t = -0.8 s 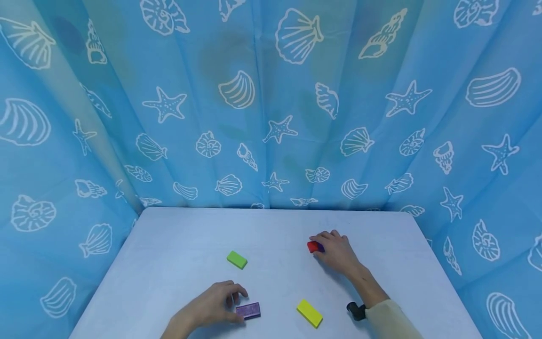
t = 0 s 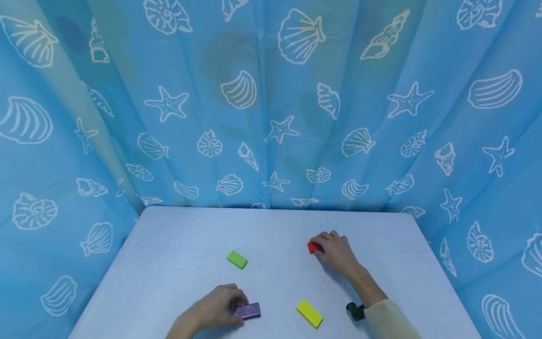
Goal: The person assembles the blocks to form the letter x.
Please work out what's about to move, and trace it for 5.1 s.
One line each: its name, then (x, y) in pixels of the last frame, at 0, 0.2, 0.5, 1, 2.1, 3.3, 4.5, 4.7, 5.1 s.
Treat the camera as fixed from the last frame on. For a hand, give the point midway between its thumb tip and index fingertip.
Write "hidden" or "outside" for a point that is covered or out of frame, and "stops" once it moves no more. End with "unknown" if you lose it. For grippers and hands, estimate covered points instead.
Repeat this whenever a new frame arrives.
small red cube: (313, 248) (311, 248) (304, 253) (293, 259) (284, 272) (280, 281) stops
dark purple rectangular block: (248, 311) (248, 311) (247, 307) (247, 295) (257, 289) (266, 287) stops
left hand: (251, 308) (251, 309) (250, 304) (251, 294) (260, 289) (268, 286) stops
right hand: (315, 244) (313, 245) (306, 250) (296, 256) (287, 269) (282, 278) stops

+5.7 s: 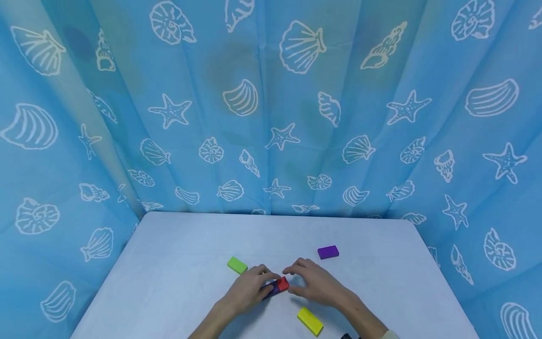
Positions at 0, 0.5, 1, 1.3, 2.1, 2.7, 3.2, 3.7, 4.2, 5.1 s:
yellow rectangular block: (310, 321) (310, 321) (310, 321) (308, 321) (309, 320) (309, 320) (307, 318) (302, 314) (298, 311) (296, 307)
right hand: (289, 279) (299, 286) (309, 299) (313, 311) (311, 317) (310, 316) (309, 315) (304, 311) (299, 306) (297, 301)

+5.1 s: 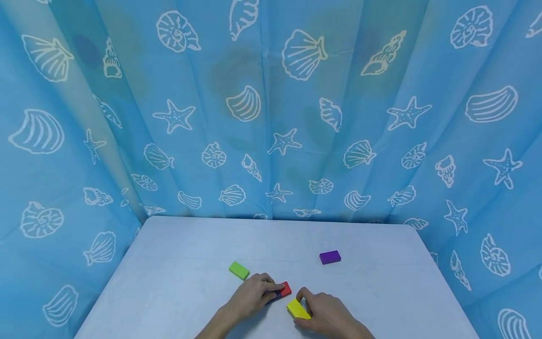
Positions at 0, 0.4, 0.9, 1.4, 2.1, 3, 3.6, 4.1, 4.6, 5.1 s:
yellow rectangular block: (298, 312) (298, 311) (296, 309) (295, 309) (292, 307) (292, 304) stops

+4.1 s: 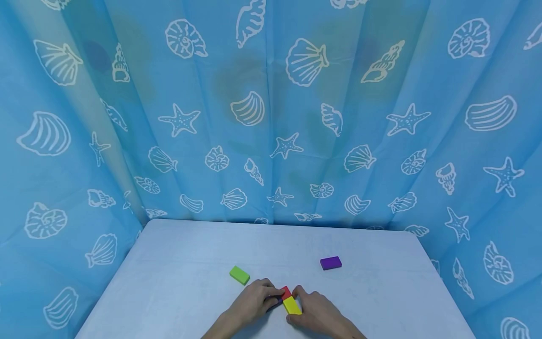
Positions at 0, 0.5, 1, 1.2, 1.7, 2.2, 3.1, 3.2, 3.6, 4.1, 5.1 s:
right hand: (294, 303) (294, 303) (295, 301) (296, 298) (297, 294) (297, 294) (294, 300) (295, 300) (296, 298) (300, 289) (309, 272)

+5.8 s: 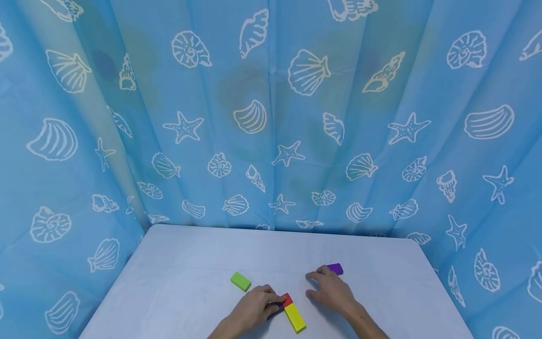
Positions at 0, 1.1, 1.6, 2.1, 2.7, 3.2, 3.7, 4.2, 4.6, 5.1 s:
bright purple rectangular block: (334, 269) (330, 271) (332, 271) (332, 271) (332, 271) (332, 271) (331, 271) (331, 272) (328, 272) (322, 272)
right hand: (310, 281) (325, 267) (328, 267) (328, 267) (330, 267) (330, 267) (329, 266) (328, 268) (325, 269) (319, 269)

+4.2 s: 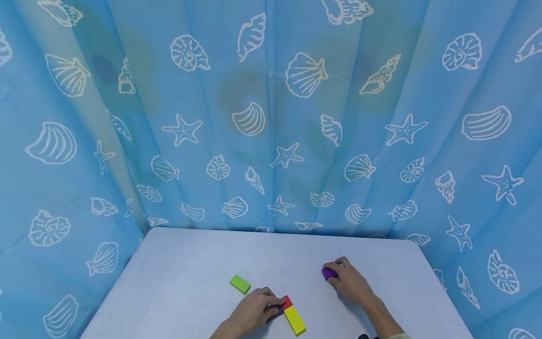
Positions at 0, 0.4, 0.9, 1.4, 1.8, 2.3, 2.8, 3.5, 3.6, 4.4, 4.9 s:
bright purple rectangular block: (330, 274) (327, 274) (321, 274) (318, 275) (315, 279) (310, 283) (307, 287) (303, 292) (303, 292) (301, 295) (298, 297)
right hand: (328, 269) (325, 270) (318, 270) (315, 272) (312, 276) (308, 280) (304, 283) (300, 288) (299, 289) (297, 291) (296, 295)

